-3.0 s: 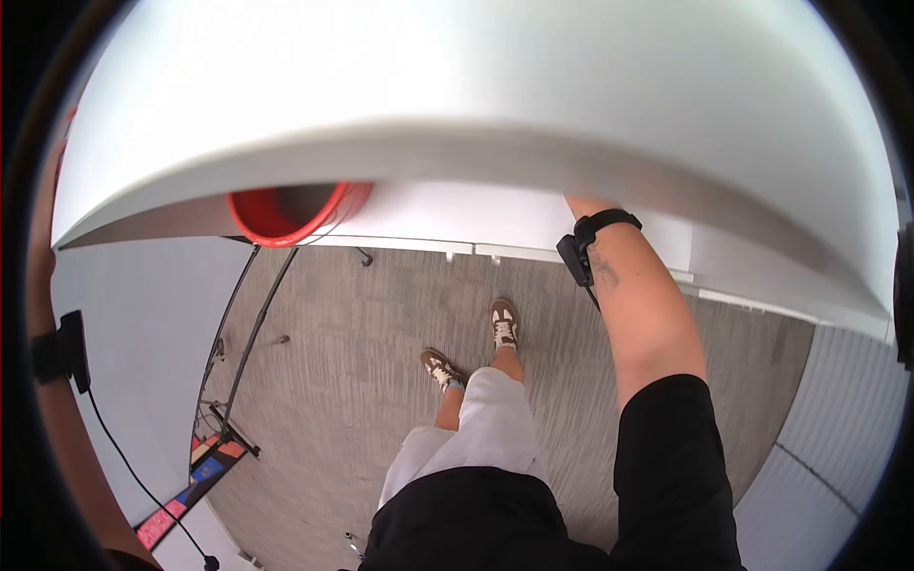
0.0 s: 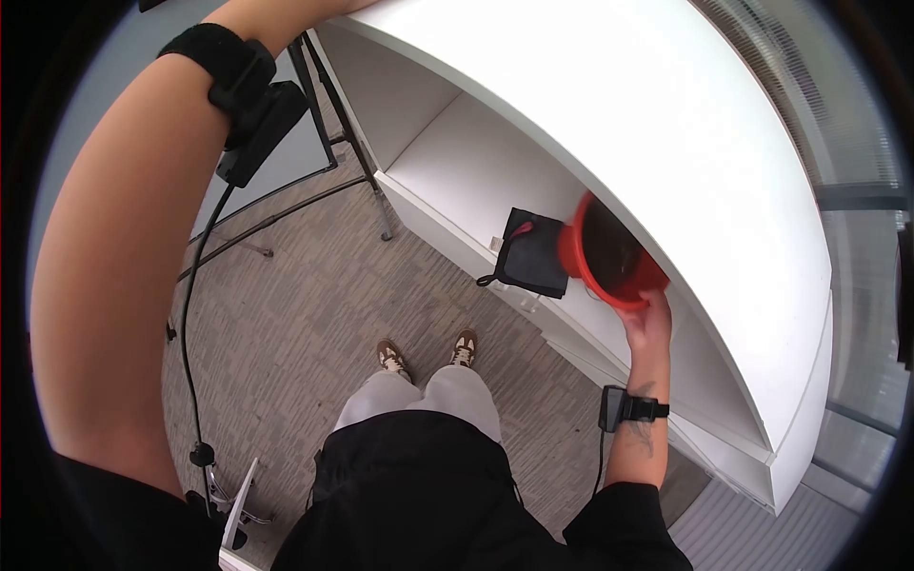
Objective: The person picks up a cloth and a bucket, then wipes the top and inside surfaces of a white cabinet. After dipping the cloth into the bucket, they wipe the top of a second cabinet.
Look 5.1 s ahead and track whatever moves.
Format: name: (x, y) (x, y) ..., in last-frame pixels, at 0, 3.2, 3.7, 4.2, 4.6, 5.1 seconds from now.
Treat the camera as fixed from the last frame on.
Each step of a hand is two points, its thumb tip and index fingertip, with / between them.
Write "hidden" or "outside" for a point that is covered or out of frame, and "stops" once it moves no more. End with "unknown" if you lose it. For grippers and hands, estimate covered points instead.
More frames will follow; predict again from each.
dark gray cloth: (531, 253) hidden hidden hidden (544, 269) (592, 387)

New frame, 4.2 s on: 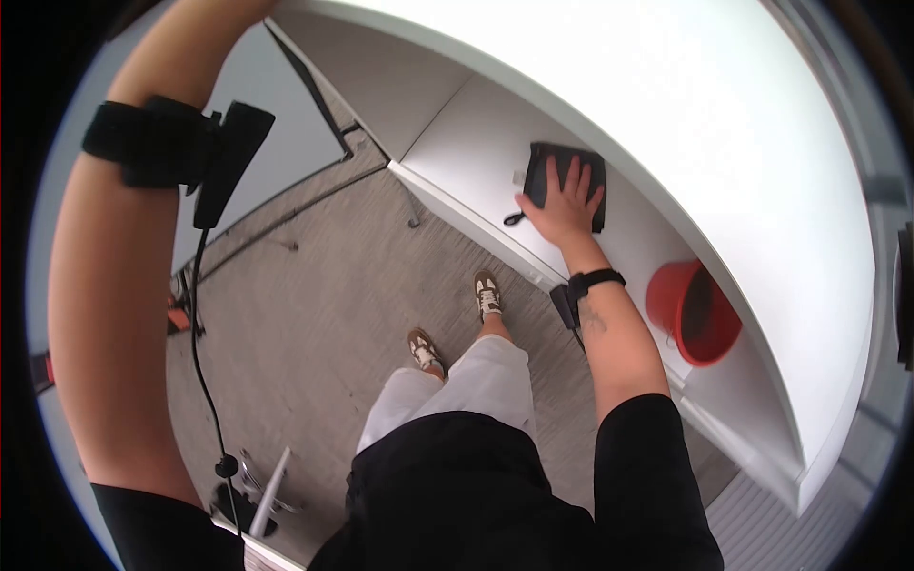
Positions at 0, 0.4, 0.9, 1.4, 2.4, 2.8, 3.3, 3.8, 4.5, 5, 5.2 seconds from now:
red plastic bucket: (694, 310) (694, 310) (694, 310) (694, 310) (694, 310) (694, 310) (707, 342) (717, 375) (659, 348) stops
dark gray cloth: hidden (589, 269) (648, 408) hidden hidden hidden (693, 343) (693, 343) (648, 313) (659, 329) (668, 326)

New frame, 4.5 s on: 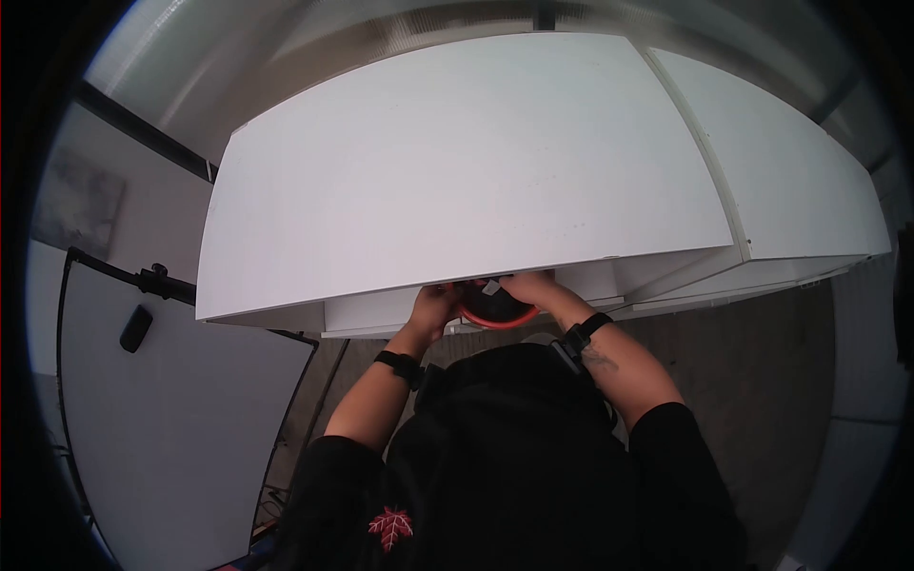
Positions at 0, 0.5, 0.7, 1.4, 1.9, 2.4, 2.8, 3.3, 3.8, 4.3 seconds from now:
left hand: (459, 290)/(465, 283) (486, 261)/(491, 258) (494, 255)/(500, 251) (459, 248)/(457, 234) (486, 265)/(485, 244) (495, 269)/(492, 252) (464, 253)/(456, 241) (480, 262)/(474, 253) (481, 264)/(476, 251) (469, 270)/(471, 256)
right hand: (501, 280)/(497, 258) (511, 271)/(510, 253) (515, 279)/(510, 263) (532, 234)/(532, 221) (503, 247)/(495, 238) (503, 272)/(494, 252) (511, 237)/(505, 223) (501, 289)/(490, 267) (512, 274)/(500, 254) (519, 243)/(509, 225)

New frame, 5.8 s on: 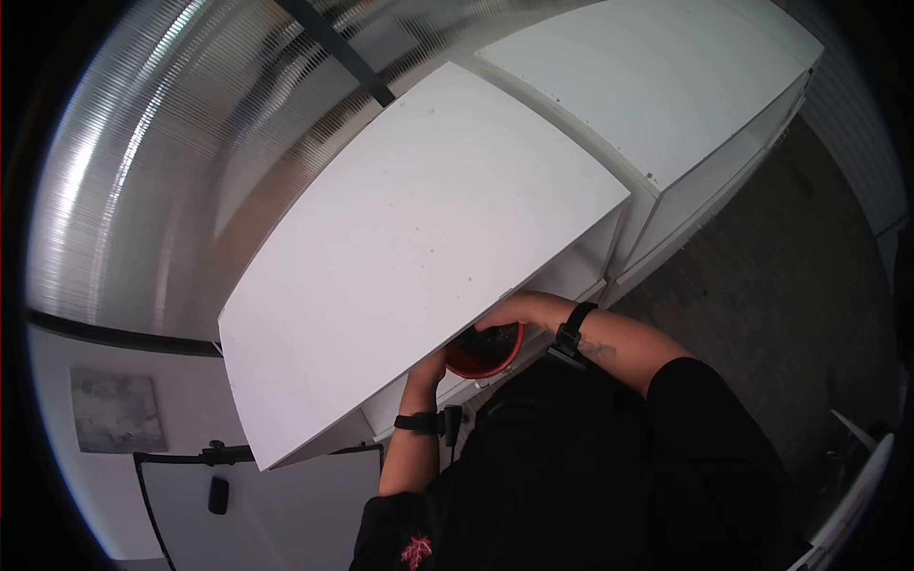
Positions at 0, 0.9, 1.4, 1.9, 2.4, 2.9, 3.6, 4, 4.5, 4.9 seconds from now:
dark gray cloth: (478, 340) (468, 328) (467, 326) (466, 327) (465, 330) (464, 328) (461, 332) stops
left hand: (449, 325)/(439, 310) (457, 299)/(446, 286) (439, 289)/(449, 280) (432, 289)/(445, 280) (431, 291)/(441, 282) (420, 293)/(429, 283) (418, 315)/(429, 301) (412, 311)/(424, 295) (414, 301)/(426, 284) (416, 303)/(429, 288)

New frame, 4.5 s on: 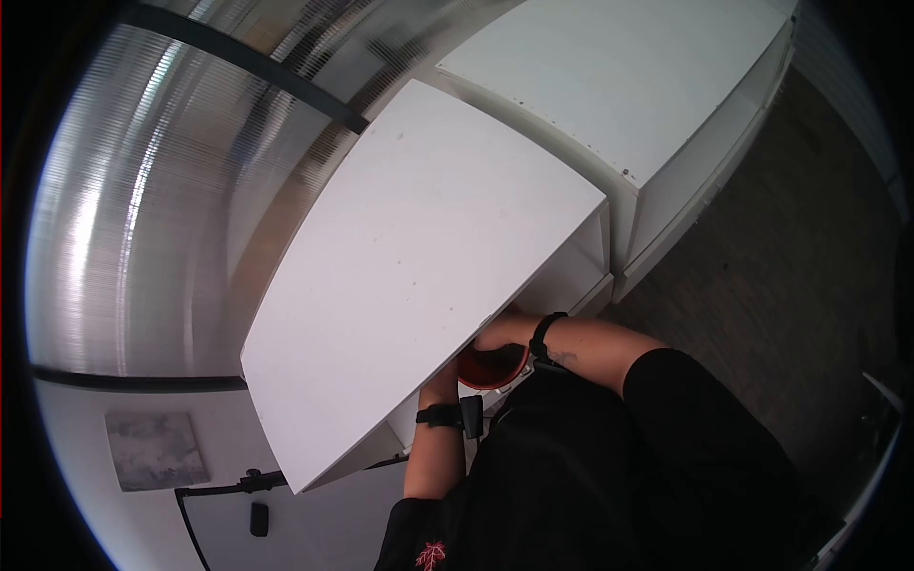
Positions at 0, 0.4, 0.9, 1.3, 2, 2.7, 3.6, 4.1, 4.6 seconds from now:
dark gray cloth: (468, 351) (470, 352) (468, 354) (465, 359) (467, 340) (469, 342) (451, 363) (464, 354) (475, 340)
left hand: (415, 325)/(425, 306) (417, 327)/(429, 309) (423, 339)/(439, 321) (475, 367)/(480, 348) (477, 339)/(466, 320) (471, 343)/(465, 320) (451, 361)/(469, 351) (476, 357)/(472, 353) (483, 343)/(472, 328)
right hand: (476, 342)/(455, 319) (482, 342)/(458, 323) (481, 327)/(458, 308) (441, 327)/(433, 316) (478, 334)/(459, 321) (479, 341)/(472, 335) (450, 334)/(440, 324) (470, 337)/(452, 323) (476, 335)/(460, 319)

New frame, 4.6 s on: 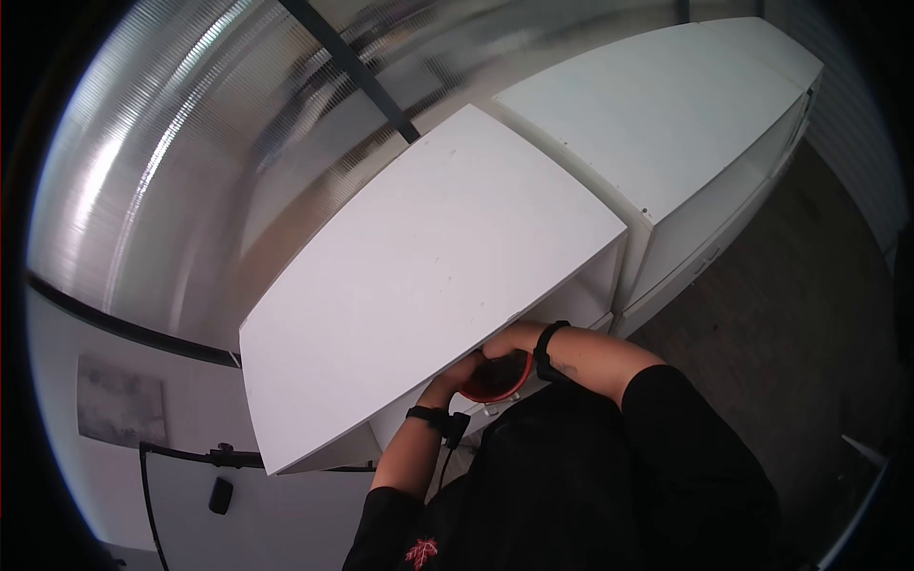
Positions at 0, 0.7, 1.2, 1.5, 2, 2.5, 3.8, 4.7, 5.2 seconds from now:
left hand: (489, 356)/(480, 341) (480, 351)/(473, 335) (459, 346)/(458, 342) (451, 337)/(460, 349) (478, 358)/(471, 358) (483, 361)/(485, 343) (482, 349)/(474, 331) (481, 376)/(476, 369) (477, 367)/(476, 354)
right hand: (480, 350)/(466, 334) (497, 356)/(497, 349) (493, 356)/(477, 332) (481, 355)/(463, 342) (462, 336)/(452, 325) (486, 346)/(466, 336) (495, 351)/(482, 343) (464, 345)/(452, 332) (478, 346)/(458, 331)

